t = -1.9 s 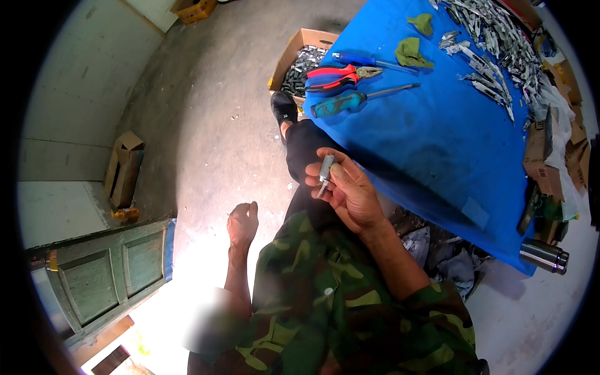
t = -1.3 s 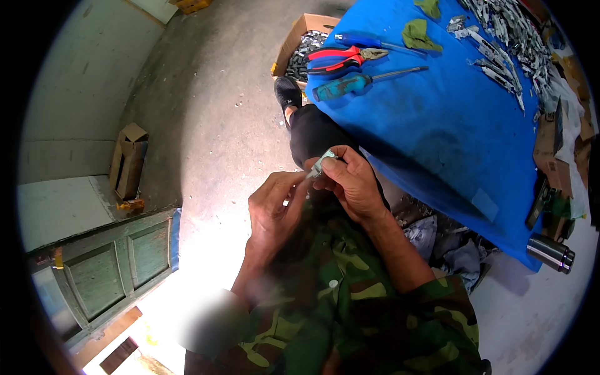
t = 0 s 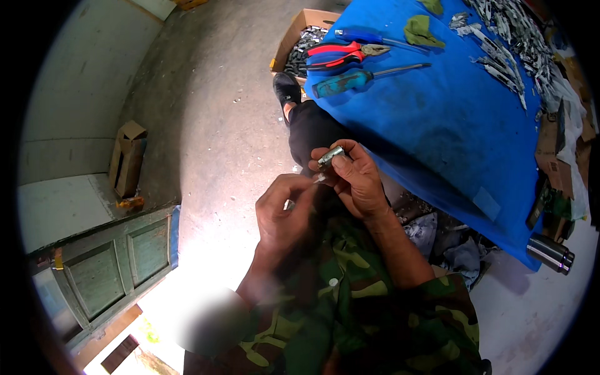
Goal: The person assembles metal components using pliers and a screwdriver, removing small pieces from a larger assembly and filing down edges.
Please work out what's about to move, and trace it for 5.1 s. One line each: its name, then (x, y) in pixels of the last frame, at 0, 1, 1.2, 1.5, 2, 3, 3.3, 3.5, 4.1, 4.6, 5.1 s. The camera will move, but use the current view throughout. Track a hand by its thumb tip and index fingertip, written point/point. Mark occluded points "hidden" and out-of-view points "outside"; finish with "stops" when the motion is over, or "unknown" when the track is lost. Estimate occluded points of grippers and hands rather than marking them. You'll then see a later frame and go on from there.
small silver metal motor: (331, 156) (342, 155) (347, 155) (347, 155) (345, 157) (348, 176) (398, 181) (442, 224) (437, 260) (389, 179) (368, 169)
thin metal shaft piece: (320, 178) (296, 169) (285, 172) (302, 179) (307, 179) (322, 177) (374, 184) hidden hidden hidden hidden
left hand: (311, 188)/(309, 184) (290, 179)/(287, 174) (284, 179)/(282, 178) (303, 184)/(299, 185) (280, 184)/(277, 186) (311, 186)/(311, 180) (298, 177)/(295, 167) (276, 158)/(273, 152) (281, 132)/(279, 127) (362, 200)/(363, 174) (353, 184)/(351, 167)
right hand: (338, 157)/(333, 146) (353, 149)/(341, 143) (357, 149)/(343, 143) (356, 150)/(342, 143) (357, 151)/(344, 145) (326, 184)/(324, 169) (377, 184)/(378, 176) (428, 224)/(430, 223) (439, 250)/(437, 245) (399, 179)/(391, 162) (377, 178)/(372, 151)

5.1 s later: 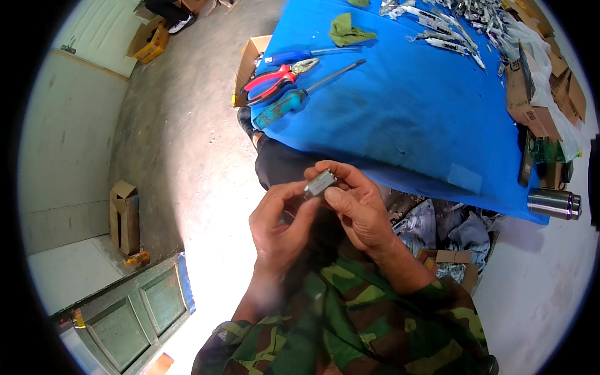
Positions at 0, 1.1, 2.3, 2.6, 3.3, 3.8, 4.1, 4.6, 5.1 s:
small silver metal motor: (320, 183) (277, 148) (324, 133) (334, 130) (340, 115) (339, 117) (340, 117) (340, 113) (331, 110)
small dark wire scrap: (411, 38) (411, 38) (411, 38) (411, 38) (411, 38) (404, 45) (433, 81) (490, 174) hidden
left hand: (311, 200)/(304, 185) (275, 165)/(272, 151) (318, 151)/(314, 133) (325, 143)/(325, 124) (334, 126)/(334, 113) (337, 126)/(335, 112) (336, 125)/(335, 111) (336, 122)/(335, 109) (329, 117)/(327, 104)
right hand: (328, 189)/(319, 165) (272, 161)/(271, 144) (321, 137)/(323, 130) (336, 137)/(334, 126) (412, 56)/(418, 51) (397, 47)/(406, 48) (429, 82)/(434, 81) (483, 165)/(481, 166) (472, 259)/(475, 257)

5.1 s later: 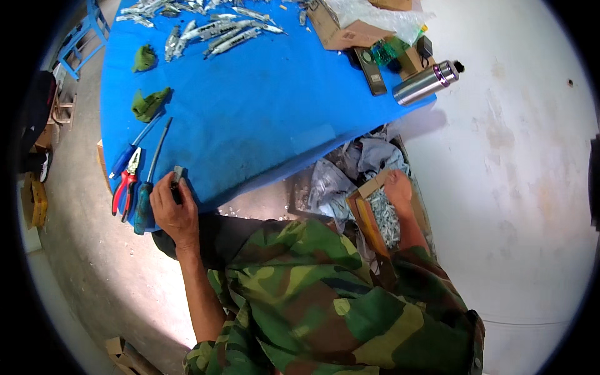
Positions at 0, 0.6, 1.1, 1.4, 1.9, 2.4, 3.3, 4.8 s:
small silver metal motor: (176, 175) (176, 178) (192, 189) (192, 190) (199, 182) (200, 174) stops
left hand: (179, 181)/(171, 174) (179, 186)/(170, 180) (177, 197)/(187, 188) (178, 201)/(186, 194) (184, 208)/(186, 199) (177, 216)/(171, 212) (152, 220)/(136, 208) (147, 168)/(137, 157)
right hand: (388, 179)/(389, 174) (342, 140)/(341, 136) (211, 191)/(199, 174) (199, 200)/(186, 185) (198, 195)/(195, 182) (200, 182)/(196, 168) (202, 179)/(195, 165) (208, 179)/(203, 164)

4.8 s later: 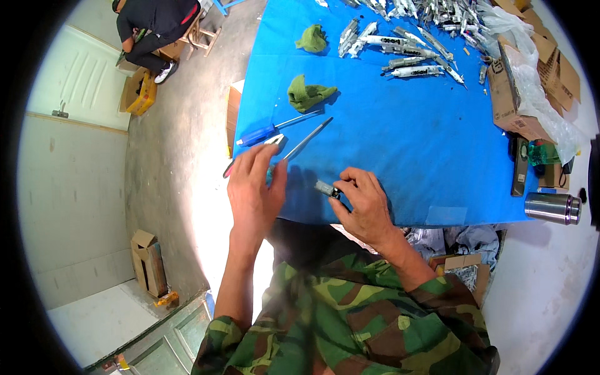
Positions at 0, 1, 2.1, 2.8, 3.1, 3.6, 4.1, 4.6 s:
larger green cloth scrap: (307, 94) (326, 119) (327, 169) (317, 173) (314, 176) (327, 179) (305, 177) (314, 177)
left hand: (282, 162)/(276, 148) (315, 127)/(316, 117) (322, 177)/(317, 178) (315, 180)/(308, 184) (314, 187)/(309, 186) (323, 191)/(317, 189) (306, 189)/(299, 183) (317, 188)/(311, 183)

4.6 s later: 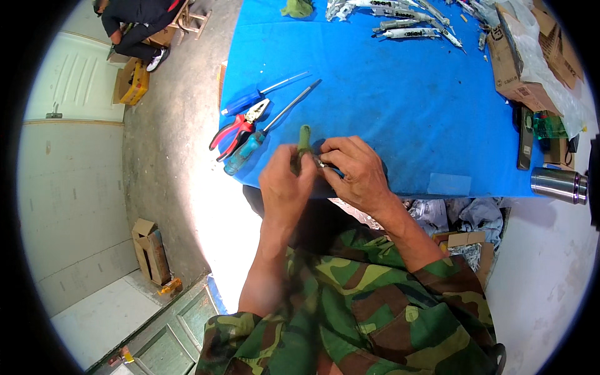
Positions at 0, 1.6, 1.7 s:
larger green cloth scrap: (304, 143) (289, 147) (290, 145)

